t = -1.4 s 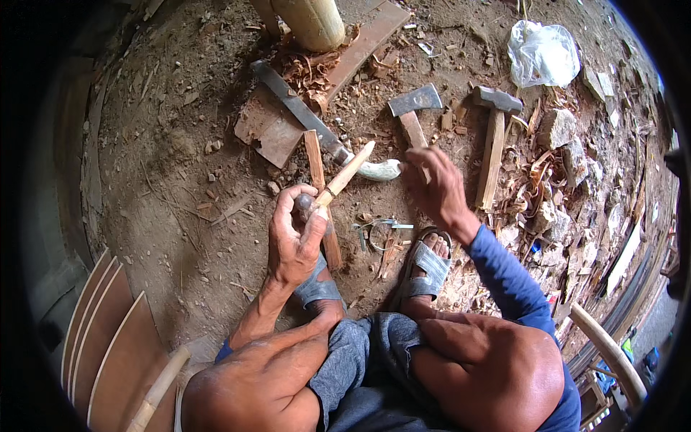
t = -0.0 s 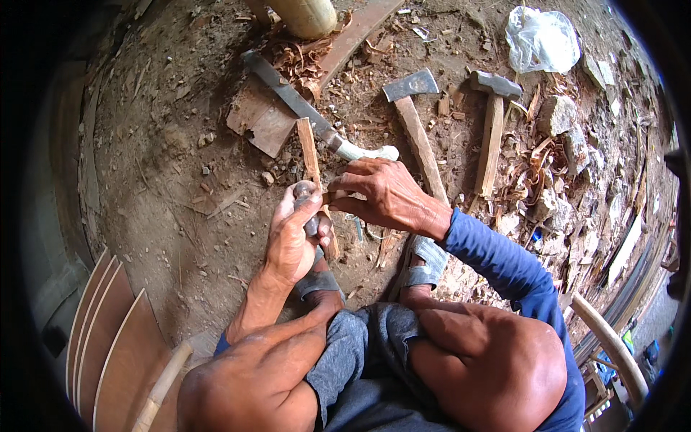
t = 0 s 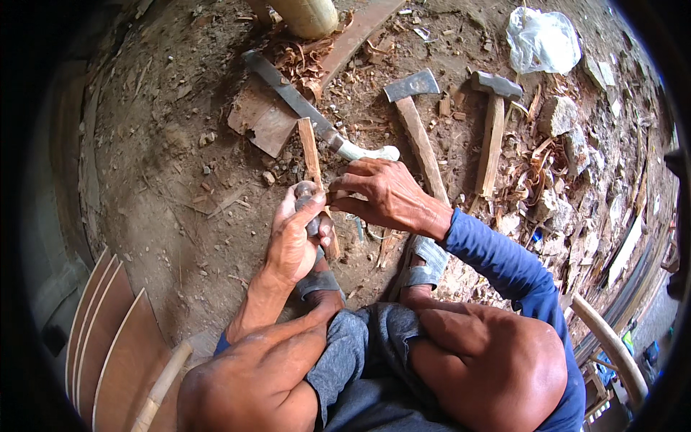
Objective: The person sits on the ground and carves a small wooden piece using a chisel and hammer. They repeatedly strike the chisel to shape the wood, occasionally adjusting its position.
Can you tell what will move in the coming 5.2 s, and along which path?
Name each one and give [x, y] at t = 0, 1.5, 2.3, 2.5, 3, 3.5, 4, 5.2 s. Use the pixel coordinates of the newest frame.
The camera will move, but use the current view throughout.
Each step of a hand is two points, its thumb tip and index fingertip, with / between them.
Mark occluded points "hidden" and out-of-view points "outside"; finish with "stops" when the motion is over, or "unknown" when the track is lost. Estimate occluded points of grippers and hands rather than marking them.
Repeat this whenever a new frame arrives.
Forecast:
small ball-peen hammer with tapered wooden handle: [333, 197] [324, 213] [330, 215] [332, 216] [335, 221] [334, 226] [337, 220] [340, 211]
left hand: [318, 191]/[316, 188] [317, 191]/[321, 195] [322, 199]/[328, 208] [324, 201]/[330, 210] [329, 201]/[340, 212] [322, 200]/[337, 216] [321, 198]/[343, 211] [322, 201]/[340, 208]
right hand: [341, 205]/[340, 194] [337, 222]/[340, 203] [351, 222]/[342, 208] [353, 222]/[342, 209] [353, 227]/[351, 212] [354, 221]/[338, 203] [360, 220]/[344, 203] [362, 210]/[358, 198]

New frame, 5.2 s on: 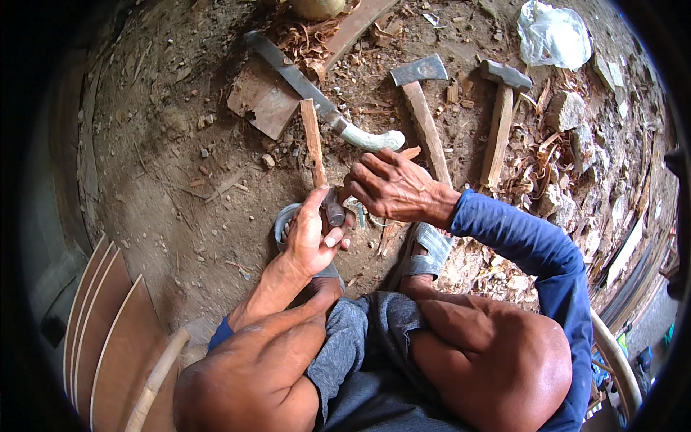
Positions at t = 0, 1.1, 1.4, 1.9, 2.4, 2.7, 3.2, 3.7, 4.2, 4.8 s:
small ball-peen hammer with tapered wooden handle: [342, 197] [347, 226] [345, 230] [352, 217] [363, 251] [361, 255] [373, 266] [188, 189] [248, 173] [260, 165]
claw hammer with long wooden handle: [317, 164] [317, 164] [317, 164] [317, 164] [317, 164] [317, 164] [317, 164] [318, 170] [357, 140] [357, 150]
left hand: [323, 186]/[342, 194] [334, 208]/[344, 218] [339, 204]/[342, 219] [343, 201]/[342, 208] [369, 247]/[362, 245] [366, 254]/[356, 246] [379, 275]/[374, 255] [173, 201]/[190, 206] [222, 186]/[236, 196] [229, 183]/[243, 194]
right hand: [365, 195]/[361, 183] [363, 223]/[371, 214] [367, 230]/[370, 214] [375, 221]/[370, 206] [369, 270]/[374, 260] [370, 274]/[370, 258] [381, 289]/[380, 280] [317, 231]/[343, 219] [362, 205]/[375, 209] [370, 211]/[377, 201]

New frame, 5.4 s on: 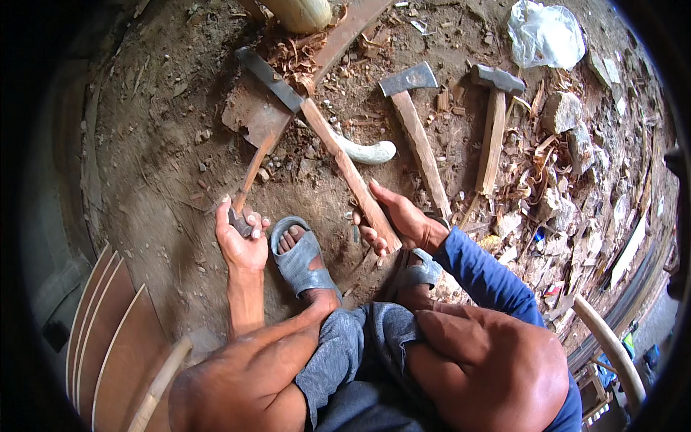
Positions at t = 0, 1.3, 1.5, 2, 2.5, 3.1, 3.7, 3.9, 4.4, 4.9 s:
small ball-peen hammer with tapered wooden handle: [248, 184] [321, 218] [325, 220] [335, 232] [326, 228] [326, 227] [323, 224] [323, 226] [328, 223] [329, 223]
claw hammer with long wooden handle: [350, 173] [318, 195] stops
left hand: [223, 198]/[236, 206] [300, 204]/[305, 207] [303, 206]/[310, 208] [297, 210]/[310, 215] [301, 205]/[312, 213] [301, 207]/[310, 213] [304, 202]/[314, 217] [309, 203]/[318, 219] [310, 201]/[314, 216] [305, 200]/[313, 216]
right hand: [373, 179]/[355, 223] [327, 233]/[313, 208] [330, 234]/[324, 215] [338, 231]/[341, 228] [336, 240]/[342, 222] [344, 242]/[350, 223] [343, 239]/[340, 224] [342, 241]/[342, 230] [337, 243]/[323, 214] [334, 240]/[346, 220]

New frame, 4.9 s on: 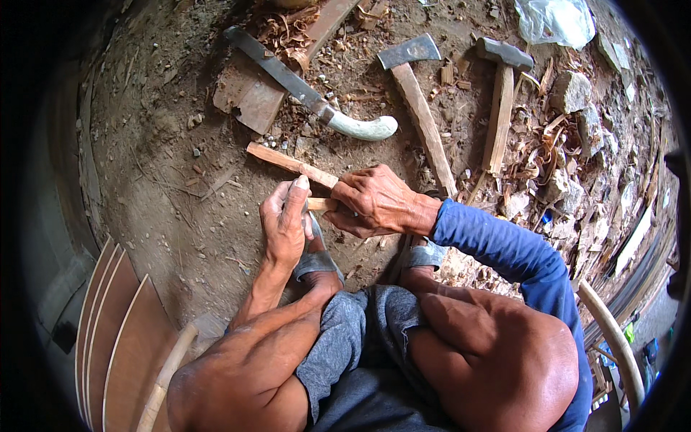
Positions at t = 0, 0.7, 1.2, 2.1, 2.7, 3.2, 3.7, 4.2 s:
small ball-peen hammer with tapered wooden handle: [327, 204] [330, 204] [338, 216] [339, 218] [338, 201] [339, 197] stops
left hand: [301, 181]/[310, 197] [301, 183]/[310, 201] [317, 189]/[321, 204] [321, 190]/[325, 207] [309, 183]/[325, 189] [308, 187]/[313, 199] [302, 184]/[305, 201] [304, 185]/[308, 203]
right hand: [334, 221]/[345, 200] [340, 219]/[345, 199] [337, 233]/[359, 220] [349, 235]/[356, 217] [352, 209]/[355, 187] [361, 209]/[352, 184] [349, 208]/[354, 184] [346, 205]/[349, 183]

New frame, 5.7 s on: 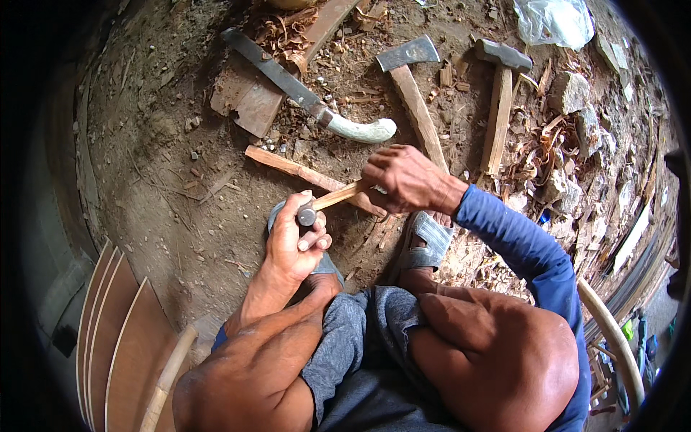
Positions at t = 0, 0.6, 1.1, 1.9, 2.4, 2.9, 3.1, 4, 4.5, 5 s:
small ball-peen hammer with tapered wooden handle: [336, 198] [303, 156] [271, 165] [257, 197] [267, 145] [250, 142] [245, 142] [250, 137] [318, 78] [382, 88]
left hand: [305, 190]/[307, 207] [301, 200]/[275, 171] [285, 218]/[286, 180] [280, 217]/[281, 188] [269, 177]/[247, 165] [247, 165]/[230, 160] [235, 165]/[227, 158] [229, 162]/[224, 144] [297, 121]/[287, 100] [350, 106]/[351, 82]
right hand: [374, 190]/[376, 172] [409, 154]/[407, 134] [400, 162]/[402, 144] [401, 161]/[402, 145] [387, 147]/[389, 129] [336, 136]/[330, 102] [341, 138]/[336, 102] [423, 125]/[440, 109] [486, 115]/[511, 108] [487, 112]/[486, 115]

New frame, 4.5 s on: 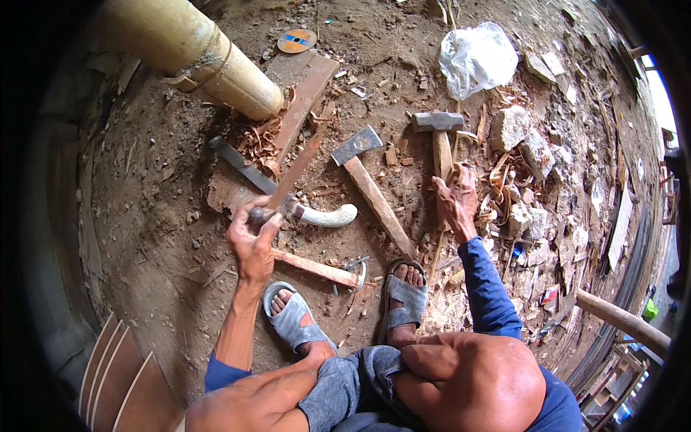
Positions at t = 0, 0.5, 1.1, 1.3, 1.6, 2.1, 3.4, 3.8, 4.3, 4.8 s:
small ball-peen hammer with tapered wooden handle: [287, 180] [340, 180] [302, 171] [302, 176] [276, 175] [279, 162] [437, 153] [446, 150] [438, 149] [443, 142]
hatchet with wooden handle: [370, 191] [370, 191] [370, 191] [370, 191] [370, 191] [368, 187] [484, 165] [447, 181] [483, 182] [455, 179]
left hand: [276, 216]/[267, 200] [316, 199]/[314, 179] [275, 175]/[276, 171] [278, 185]/[271, 177] [265, 192]/[248, 178] [265, 186]/[253, 160] [415, 163]/[410, 148] [414, 162]/[408, 147] [415, 163]/[412, 151] [412, 157]/[412, 153]
right hand: [436, 178]/[457, 165] [434, 176]/[437, 178] [398, 195]/[406, 181] [346, 228]/[349, 209] [319, 235]/[309, 215] [373, 220]/[382, 195] [473, 203]/[477, 203] [456, 209]/[464, 210] [469, 221]/[471, 215] [459, 208]/[469, 205]

